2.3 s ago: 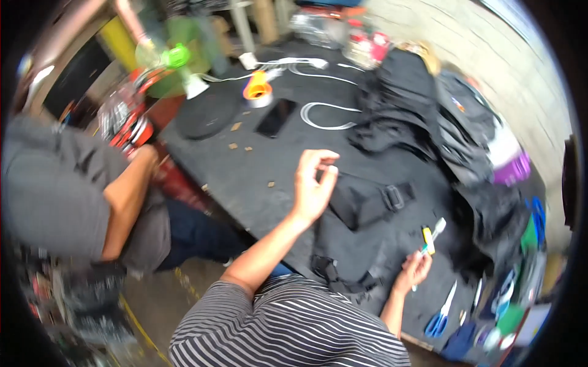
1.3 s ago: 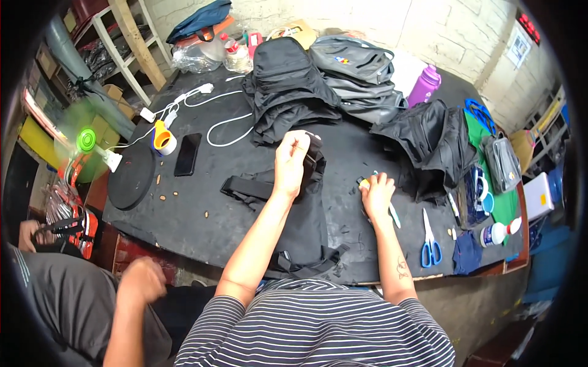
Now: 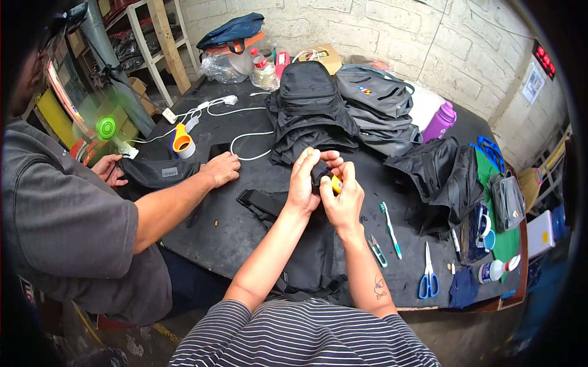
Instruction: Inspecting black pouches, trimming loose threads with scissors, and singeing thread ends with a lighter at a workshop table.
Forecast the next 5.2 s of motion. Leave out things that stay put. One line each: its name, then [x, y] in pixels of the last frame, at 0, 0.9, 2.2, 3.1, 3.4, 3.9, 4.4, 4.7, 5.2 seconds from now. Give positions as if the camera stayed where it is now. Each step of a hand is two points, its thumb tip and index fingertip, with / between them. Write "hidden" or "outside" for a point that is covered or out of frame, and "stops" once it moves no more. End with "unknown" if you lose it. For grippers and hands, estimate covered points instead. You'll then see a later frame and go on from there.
yellow lighter: [336, 184] [346, 169] [338, 181] [336, 181] [335, 182] stops
right hand: [326, 177]/[337, 173] [345, 170]/[346, 170] [326, 173]/[335, 172] [326, 177]/[335, 172] [324, 178]/[333, 172] [324, 178]/[333, 171] [320, 175]/[332, 171] stops

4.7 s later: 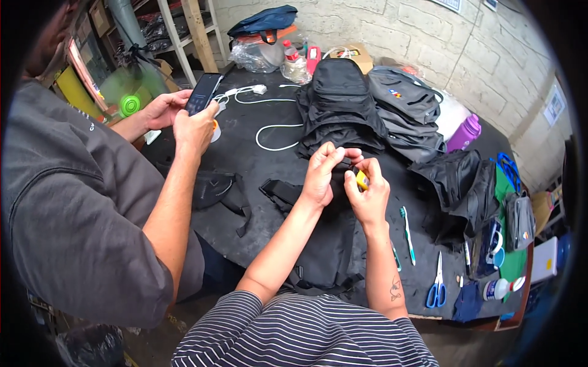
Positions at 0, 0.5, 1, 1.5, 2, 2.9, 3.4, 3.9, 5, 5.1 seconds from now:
black pouch with strap: [326, 234] [328, 236] [328, 236] [327, 235] [328, 236] [331, 228] [331, 229] [329, 229] [328, 189] [330, 189]
yellow lighter: [362, 180] [362, 180] [362, 180] [362, 180] [363, 181] [386, 169] [386, 170] [382, 171] [361, 238] [378, 234]
left hand: [341, 149]/[334, 160] [341, 151]/[333, 163] [342, 153]/[334, 163] [342, 153]/[333, 163] [342, 151]/[334, 163] [371, 139]/[359, 146] [368, 142]/[357, 150] [365, 142]/[355, 150] [333, 203]/[340, 197] [328, 225]/[336, 214]
right hand: [348, 173]/[360, 171] [350, 174]/[359, 170] [350, 176]/[360, 171] [349, 176]/[360, 170] [349, 175]/[361, 171] [370, 164]/[379, 159] [368, 163]/[377, 160] [366, 166]/[375, 161] [351, 238]/[357, 231] [362, 229]/[367, 226]

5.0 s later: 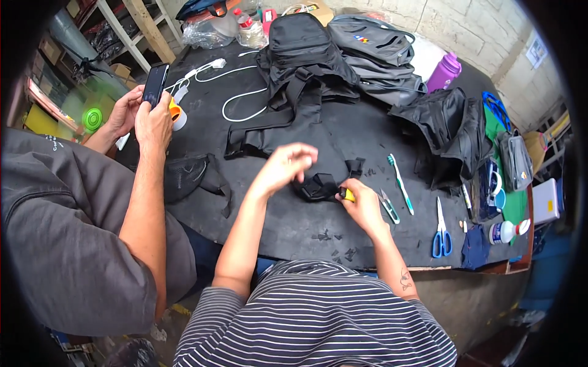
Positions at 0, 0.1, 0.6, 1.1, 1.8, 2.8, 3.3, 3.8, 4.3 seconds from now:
yellow lighter: [348, 195] [366, 188] [392, 182] stops
left hand: [312, 162]/[318, 155] [311, 187]/[318, 173] [308, 190]/[309, 183] [312, 189]/[311, 187] [306, 181]/[304, 182] [312, 193]/[313, 182] [321, 189]/[322, 186] [322, 190]/[323, 188] [326, 185]/[327, 186]
right hand: [340, 196]/[345, 188] [349, 185]/[354, 180] [357, 178]/[357, 166] [322, 194]/[314, 184] [340, 149]/[350, 125] [441, 89]/[448, 87] [332, 189]/[328, 173] [329, 200]/[316, 166] [325, 205]/[316, 163]

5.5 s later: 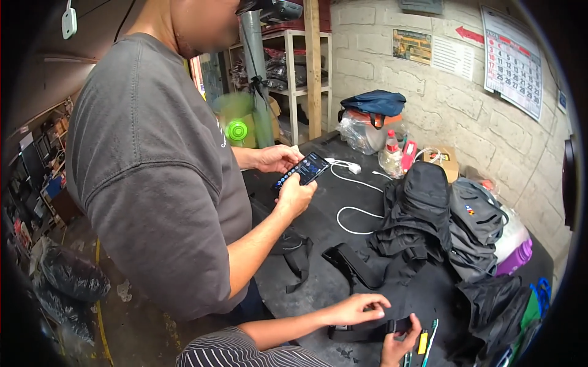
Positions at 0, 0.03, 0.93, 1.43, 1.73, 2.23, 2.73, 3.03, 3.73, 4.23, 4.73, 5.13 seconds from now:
left hand: [381, 315]/[388, 305] [383, 318]/[391, 308] [392, 324]/[392, 324] [397, 323]/[393, 325] [399, 319]/[395, 320] [398, 328]/[393, 328] [398, 328]/[395, 330] [398, 327]/[394, 329] [399, 330]/[401, 333] [399, 328]/[396, 334] [399, 324]/[401, 328] [406, 302]/[402, 308]
right hand: [396, 328]/[413, 315] [393, 328]/[410, 315] [403, 333]/[422, 327] [417, 335]/[425, 336] [419, 335]/[425, 333] [409, 351]/[420, 345] [409, 349]/[417, 347] [411, 345]/[419, 347] [421, 339]/[432, 336] [418, 338]/[428, 337] [424, 341]/[432, 338] [435, 334]/[425, 326]

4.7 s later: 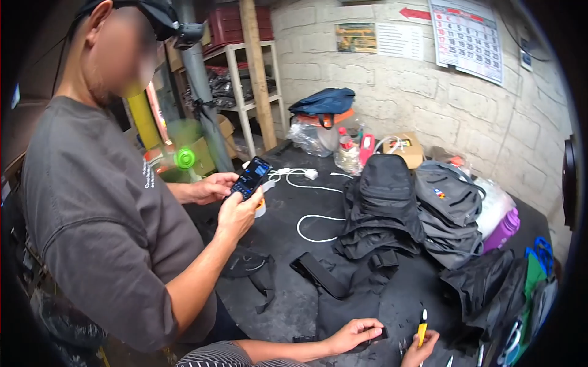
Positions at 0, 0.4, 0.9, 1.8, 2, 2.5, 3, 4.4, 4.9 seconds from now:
black pouch with strap: [349, 295] [348, 295] [349, 281] [335, 282] [334, 282] [335, 282] [333, 282] [332, 281] [335, 290]
yellow lighter: [422, 331] [412, 338] [389, 306] [380, 297] [380, 298] [380, 299] [379, 300] [382, 300] [388, 308]
left hand: [379, 330]/[383, 333] [382, 306]/[379, 313] [375, 277]/[374, 287] [366, 268]/[367, 277] [364, 269]/[368, 277] [366, 269]/[364, 279] [364, 270]/[365, 277] [366, 269]/[361, 281] [375, 282]/[377, 285]
right hand: [418, 336]/[426, 332] [424, 331]/[412, 325] [395, 311]/[387, 308] [367, 291]/[382, 290] [368, 293]/[383, 291] [366, 293]/[383, 290] [368, 294]/[382, 289] [371, 293]/[383, 291] [380, 297]/[389, 296]

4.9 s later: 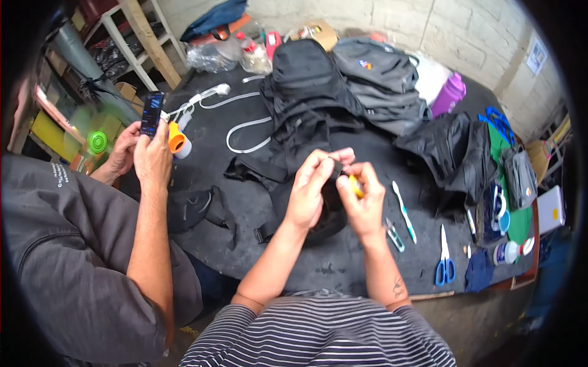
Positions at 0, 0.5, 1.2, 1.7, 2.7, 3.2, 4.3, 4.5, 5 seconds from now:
black pouch with strap: [289, 188] [310, 200] [309, 199] [301, 197] [314, 194] [317, 187] [312, 173] stops
yellow lighter: [356, 187] [402, 225] [401, 224] [401, 224] [401, 224] [401, 224] [401, 224] [393, 217] hidden
left hand: [328, 163]/[332, 166] [298, 228]/[291, 223] [287, 280]/[286, 259] [255, 264]/[257, 232] [286, 249]/[286, 233] [338, 228]/[332, 210] [332, 201]/[326, 196] [335, 202]/[329, 199] [337, 200]/[332, 198]
right hand: [340, 179]/[351, 176] [394, 221]/[406, 213] [336, 242]/[340, 217] [329, 229]/[336, 209] [368, 194]/[364, 194] [373, 192]/[367, 191] [395, 229]/[399, 223] [400, 213]/[399, 211] [351, 198]/[359, 189]

